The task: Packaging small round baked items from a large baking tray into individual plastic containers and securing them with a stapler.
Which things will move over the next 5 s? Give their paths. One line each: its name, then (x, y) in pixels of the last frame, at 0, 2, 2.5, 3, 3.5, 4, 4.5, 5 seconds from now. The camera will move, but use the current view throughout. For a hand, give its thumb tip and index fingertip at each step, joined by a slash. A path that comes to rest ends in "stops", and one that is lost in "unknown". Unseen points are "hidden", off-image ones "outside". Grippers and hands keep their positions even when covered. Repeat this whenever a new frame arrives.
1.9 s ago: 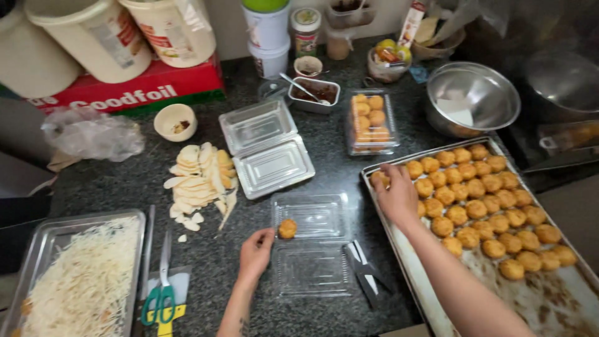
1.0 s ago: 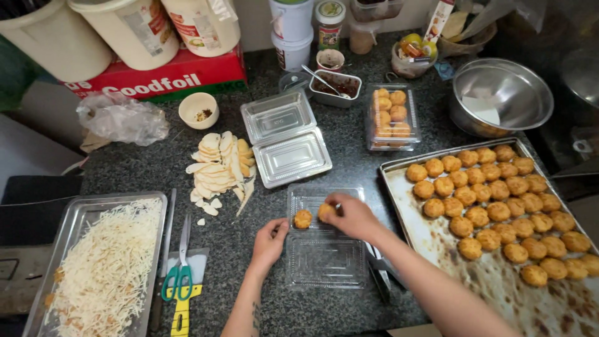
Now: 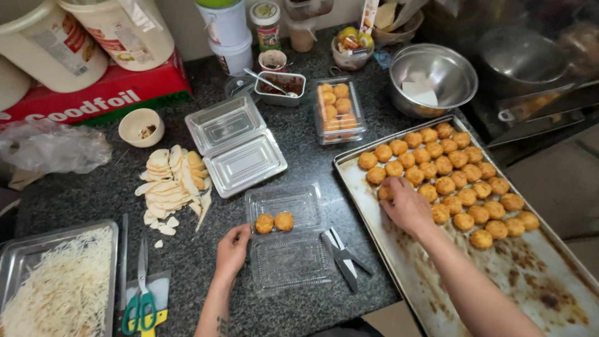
round golden pastry: (386, 193) (311, 220) stops
round golden pastry: (375, 175) (346, 171) (263, 202) (267, 208) stops
round golden pastry: (367, 160) (367, 160) (367, 160) (367, 160) (364, 164) (284, 201) stops
round golden pastry: hidden hidden hidden hidden (421, 217) (421, 217) (421, 217) (456, 227)
left hand: (246, 233)/(249, 230) (268, 233)/(278, 235) (239, 230)/(239, 225) (245, 225)/(246, 219) (249, 225)/(250, 220) (246, 227)/(247, 223) (247, 226)/(246, 218) (294, 209)/(292, 197)
right hand: (384, 203)/(387, 184) (341, 178)/(347, 165) (253, 205)/(266, 199) (319, 177)/(327, 167) (361, 163)/(370, 154) (277, 204)/(290, 194) (331, 195)/(338, 189) (430, 239)/(436, 217)

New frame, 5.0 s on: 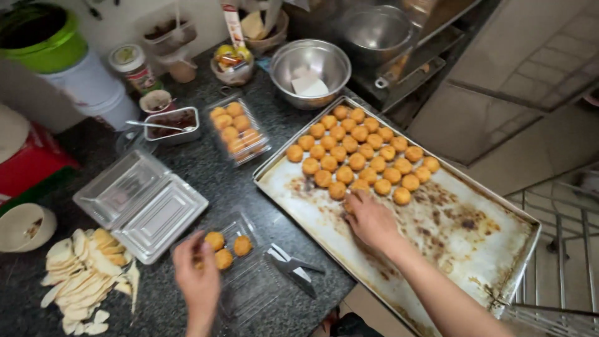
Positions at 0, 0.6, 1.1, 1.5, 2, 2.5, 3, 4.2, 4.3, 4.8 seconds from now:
clear plastic clamshell container: (238, 268) (238, 268) (238, 268) (238, 268) (238, 268) (238, 268) (238, 268) (236, 268) (238, 273) outside
black stapler: (294, 268) (294, 268) (294, 268) (294, 268) (294, 268) (294, 268) (294, 268) (289, 258) (292, 259) (308, 261)
round golden pastry: (205, 269) (205, 269) (205, 269) (205, 269) (205, 269) (205, 269) (205, 269) (205, 269) (205, 269) (211, 298)
round golden pastry: (223, 259) (223, 259) (223, 259) (223, 259) (223, 259) (223, 259) (223, 259) (223, 259) (223, 259) (222, 319)
round golden pastry: (242, 245) (242, 245) (242, 245) (242, 245) (242, 245) (242, 245) (242, 245) (242, 245) (242, 245) outside
round golden pastry: (197, 250) (197, 250) (197, 250) (197, 250) (197, 250) (197, 250) (197, 250) (197, 250) (197, 250) (229, 281)
round golden pastry: (214, 242) (214, 242) (214, 242) (214, 242) (214, 242) (214, 242) (214, 242) (214, 242) (214, 242) (241, 300)
round golden pastry: (350, 205) (426, 207) (454, 203) (403, 195) (261, 216) (231, 212) (227, 209) (239, 227) (239, 227) outside
round golden pastry: (402, 196) (402, 196) (410, 212) (364, 203) (252, 219) (228, 218) (224, 218) (228, 233) (228, 233) (249, 328)
left hand: (208, 248)/(203, 236) (390, 205)/(392, 190) (410, 213)/(415, 200) (368, 216)/(364, 191) (255, 236)/(245, 212) (229, 233)/(221, 209) (222, 230)/(212, 202) (275, 314)/(270, 302) (272, 321)/(271, 313) outside
right hand: (350, 217)/(349, 194) (412, 214)/(418, 206) (455, 201)/(448, 197) (396, 208)/(395, 188) (268, 228)/(261, 206) (239, 223)/(233, 204) (237, 221)/(230, 201) (294, 276)/(291, 246) (297, 279)/(298, 249) (311, 258)/(299, 269)

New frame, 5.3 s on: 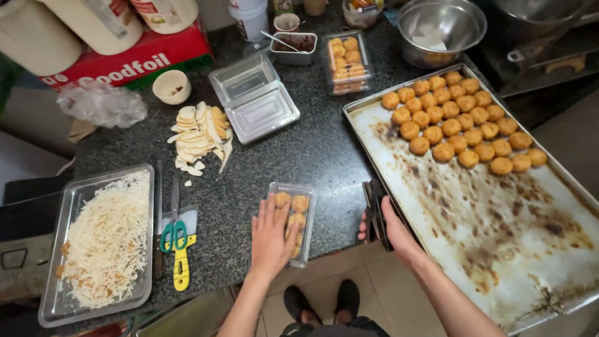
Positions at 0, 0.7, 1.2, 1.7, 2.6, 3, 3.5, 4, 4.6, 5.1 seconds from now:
clear plastic clamshell container: (289, 224) (317, 232) (316, 231) (317, 231) (289, 206) (293, 206) (293, 208) (296, 208) (297, 206) (283, 226)
black stapler: (376, 213) (352, 254) (348, 253) (344, 251) (364, 227) (360, 235) (342, 251) (328, 256) (327, 255) (376, 224)
round golden pastry: (282, 199) hidden hidden hidden (270, 193) (272, 200) (272, 202) (274, 202) (276, 198) (286, 199)
round golden pastry: hidden hidden hidden hidden (289, 227) (300, 226) (301, 228) (305, 228) (304, 227) (267, 238)
round golden pastry: (300, 203) hidden hidden hidden (287, 184) (285, 186) (285, 188) (287, 189) (290, 186) (304, 208)
round golden pastry: (297, 221) hidden hidden hidden (296, 200) (299, 198) (299, 200) (302, 199) (303, 197) (296, 224)
round golden pastry: hidden hidden hidden hidden (307, 223) (315, 218) (316, 218) (319, 218) (319, 218) (281, 252)
round golden pastry: hidden hidden hidden hidden (302, 214) (308, 211) (308, 211) (311, 211) (311, 210) (287, 241)
left hand: (297, 224)/(289, 203) (324, 238)/(323, 213) (321, 239)/(321, 214) (321, 239)/(322, 214) (288, 245)/(286, 247) (305, 246)/(307, 252) (304, 246)/(307, 252) (306, 248)/(309, 254) (304, 245)/(305, 250) (245, 248)/(242, 251)
right hand: (387, 194)/(362, 219) (362, 246)/(364, 275) (356, 248)/(363, 274) (352, 247)/(361, 274) (351, 239)/(345, 219) (344, 240)/(356, 257) (344, 246)/(345, 273) (334, 249)/(342, 281) (332, 248)/(341, 280) (359, 238)/(352, 217)

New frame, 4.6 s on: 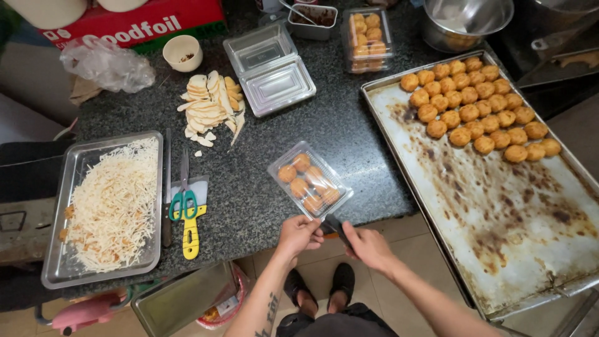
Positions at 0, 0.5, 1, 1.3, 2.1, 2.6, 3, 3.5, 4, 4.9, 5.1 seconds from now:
clear plastic clamshell container: (310, 182) (294, 201) (284, 206) (288, 211) (281, 217) (279, 215) (276, 210) (275, 209) (295, 185) (363, 60) (375, 26)
black stapler: (339, 230) (391, 200) (383, 203) (376, 212) (336, 234) (333, 233) (359, 204) (345, 170) (348, 177) stops
round golden pastry: (287, 173) (297, 176) hidden hidden hidden hidden hidden (301, 210) (318, 195) (368, 86) (379, 63)
round golden pastry: (299, 187) (287, 192) hidden hidden hidden hidden hidden (283, 200) (307, 178) (365, 68) (377, 45)
round golden pastry: (314, 203) (276, 212) (263, 200) (273, 196) (273, 196) (273, 194) (269, 193) (263, 191) (293, 161) (374, 40) (384, 10)
round golden pastry: (301, 162) (313, 186) hidden hidden hidden hidden hidden (290, 227) (302, 207) (350, 92) (360, 68)
round golden pastry: (314, 174) (304, 202) hidden hidden hidden hidden hidden (273, 218) (290, 191) (346, 76) (357, 53)
round golden pastry: (330, 195) (290, 226) (262, 219) (262, 212) (258, 208) (258, 205) (252, 205) (250, 204) (274, 167) (354, 37) (363, 20)
round golden pastry: (324, 186) (296, 216) hidden hidden (267, 216) (266, 214) (263, 212) (259, 210) (279, 177) (354, 48) (362, 31)
left hand: (316, 219)/(316, 224) (256, 218)/(252, 222) (312, 207)/(313, 186) (318, 208)/(324, 195) (323, 213)/(321, 217) (323, 211)/(322, 216) (303, 192)/(305, 181) (253, 223)/(239, 224) (282, 194)/(279, 199) (353, 60)/(338, 54) (362, 34)/(344, 17)
right hand: (345, 223)/(351, 254) (376, 213)/(368, 194) (370, 208)/(370, 221) (368, 218)/(375, 236) (344, 227)/(351, 251) (341, 227)/(351, 251) (357, 204)/(363, 223) (330, 176)/(336, 162) (326, 190)/(332, 186) (385, 53)/(391, 64) (396, 25)/(399, 31)

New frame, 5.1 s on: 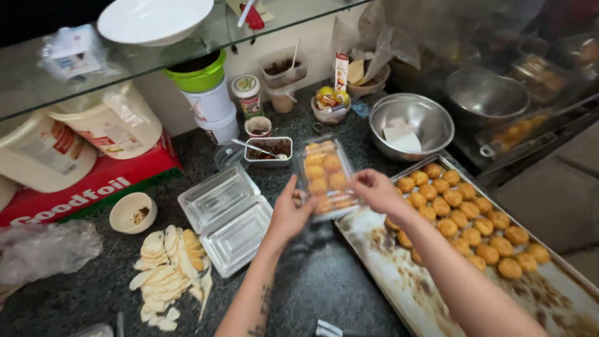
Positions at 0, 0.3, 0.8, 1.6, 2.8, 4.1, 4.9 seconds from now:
clear plastic clamshell container: (328, 182) (333, 162) (327, 166) stops
clear plastic clamshell container: (229, 219) (229, 219) (229, 219) (225, 220) (221, 219) (284, 314) (302, 310)
round golden pastry: (340, 216) (346, 178) (340, 180) (340, 180) hidden hidden hidden
round golden pastry: (333, 198) (342, 161) (336, 165) stops
round golden pastry: (332, 163) (335, 146) (330, 149) stops
round golden pastry: (322, 222) (328, 182) (322, 184) (322, 184) hidden hidden hidden
round golden pastry: (315, 206) (323, 167) (318, 169) (318, 169) hidden hidden hidden
round golden pastry: (313, 174) (319, 145) (312, 146) (312, 146) hidden hidden hidden
round golden pastry: (315, 185) (320, 154) (314, 156) (314, 156) hidden hidden hidden
round golden pastry: hidden (421, 265) (421, 265) (421, 265) (421, 265) (410, 275) (270, 304)
left hand: (316, 202)/(294, 180) (322, 181)/(305, 158) (292, 195)/(279, 183) (247, 265)/(244, 260) (225, 273)/(226, 261) (245, 326)/(238, 316) (254, 324)/(257, 319)
right hand: (349, 184)/(352, 184) (351, 162)/(353, 160) (368, 144)/(373, 143) (282, 250)/(284, 251) (269, 297)/(274, 270) (410, 284)/(414, 257) (265, 312)/(272, 290)

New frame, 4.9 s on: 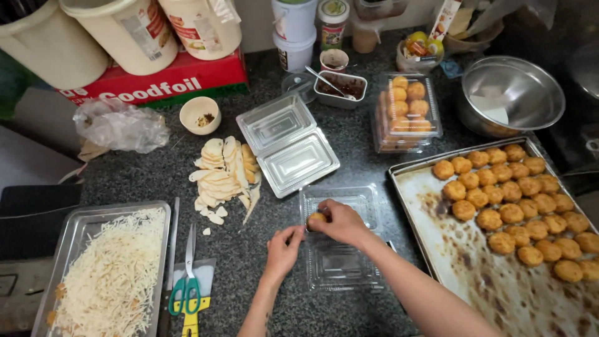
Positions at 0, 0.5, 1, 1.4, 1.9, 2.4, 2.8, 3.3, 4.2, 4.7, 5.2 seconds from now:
round golden pastry: (463, 210) (452, 211) (446, 209) (345, 215) (342, 223) stops
round golden pastry: (454, 190) (454, 190) (454, 190) (454, 190) (454, 190) (453, 195) (436, 195) (363, 225) (366, 230) hidden hidden
round golden pastry: (443, 169) (443, 169) (443, 169) (443, 169) (443, 169) (443, 169) (443, 169) (443, 169) (440, 174) (332, 204) (317, 207)
left hand: (301, 232)/(303, 230) (298, 224)/(300, 226) (302, 229)/(304, 229) (305, 229)/(306, 231) (307, 231)/(305, 230) (302, 224)/(304, 225) (306, 226)/(306, 224) (304, 226)/(306, 225) (306, 228)/(309, 239) (302, 227)/(304, 246) (302, 230)/(305, 245)
right hand: (314, 225)/(323, 210) (441, 208)/(455, 196) (443, 214)/(461, 204) (345, 224)/(351, 208) (353, 220)/(359, 202) (457, 207)/(461, 187) (431, 203)/(444, 185) (360, 231)/(367, 221) (438, 174)/(449, 164) (328, 206)/(341, 199) (330, 202)/(342, 202)

